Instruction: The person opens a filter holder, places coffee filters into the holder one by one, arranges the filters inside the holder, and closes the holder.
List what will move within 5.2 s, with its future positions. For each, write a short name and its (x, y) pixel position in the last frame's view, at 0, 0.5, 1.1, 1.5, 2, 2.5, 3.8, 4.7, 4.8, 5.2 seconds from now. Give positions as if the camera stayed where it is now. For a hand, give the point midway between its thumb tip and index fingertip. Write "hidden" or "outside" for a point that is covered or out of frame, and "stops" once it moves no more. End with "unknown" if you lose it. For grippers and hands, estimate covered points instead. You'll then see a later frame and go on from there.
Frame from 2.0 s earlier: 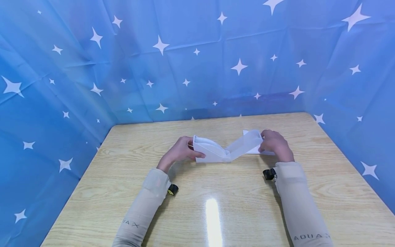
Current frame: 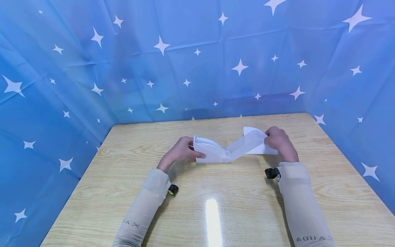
white paper coffee filter: (257, 142) (258, 138) (257, 132) (257, 128) (257, 123) (257, 120) (250, 116) (239, 116) (238, 117) (236, 118)
right hand: (272, 140) (273, 137) (274, 134) (275, 128) (275, 123) (275, 119) (266, 114) (256, 115) (256, 115) (253, 116)

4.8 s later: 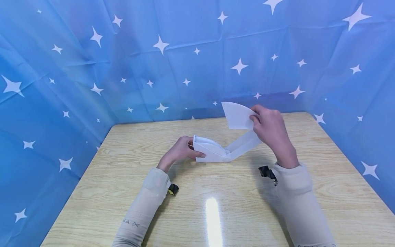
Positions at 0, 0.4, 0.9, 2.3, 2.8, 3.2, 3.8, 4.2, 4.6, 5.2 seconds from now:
white paper coffee filter: (238, 116) (235, 118) (233, 120) (220, 128) (216, 131) (212, 133) (209, 135) stops
right hand: (255, 114) (253, 116) (249, 117) (236, 124) (232, 128) (227, 131) (224, 133) (224, 135) stops

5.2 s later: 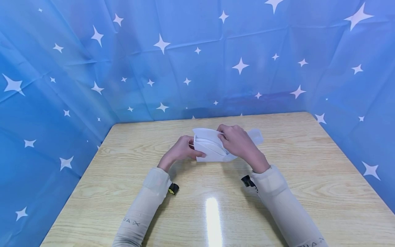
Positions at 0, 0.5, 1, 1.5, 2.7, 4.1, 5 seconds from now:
right hand: (223, 135) (222, 135) (222, 135) (221, 138) (222, 140) (222, 144) (223, 144)

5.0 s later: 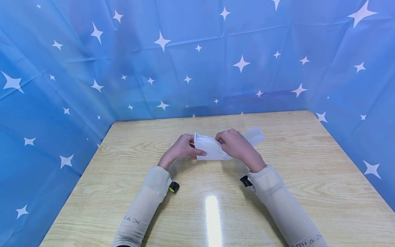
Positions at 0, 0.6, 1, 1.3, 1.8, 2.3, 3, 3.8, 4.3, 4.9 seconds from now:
right hand: (224, 143) (234, 133) (240, 124) (247, 122) (254, 135) (256, 139) (255, 138) (254, 135) (253, 135) (249, 135)

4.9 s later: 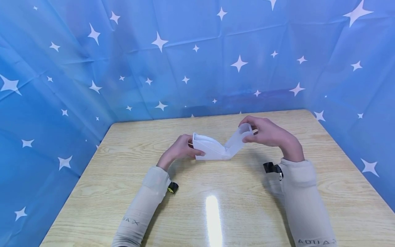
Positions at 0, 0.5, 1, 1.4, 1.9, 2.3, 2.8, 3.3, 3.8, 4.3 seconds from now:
translucent hinged filter holder lid: (238, 139) (237, 139) (236, 139) (236, 138) (235, 138) (234, 138) (233, 138) (231, 138) (229, 138) (226, 139)
right hand: (247, 134) (245, 134) (243, 133) (242, 132) (241, 132) (240, 132) (240, 133) (239, 133) (235, 134) (232, 135)

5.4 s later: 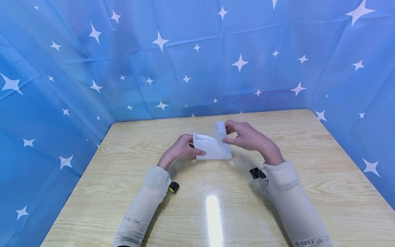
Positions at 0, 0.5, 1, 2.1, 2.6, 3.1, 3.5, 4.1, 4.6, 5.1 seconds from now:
translucent hinged filter holder lid: (222, 139) (220, 139) (219, 139) (216, 139) (215, 140) (214, 140) (213, 140) (212, 141) stops
right hand: (227, 136) (226, 138) (224, 138) (221, 139) (220, 140) (219, 140) (218, 141) (216, 141) stops

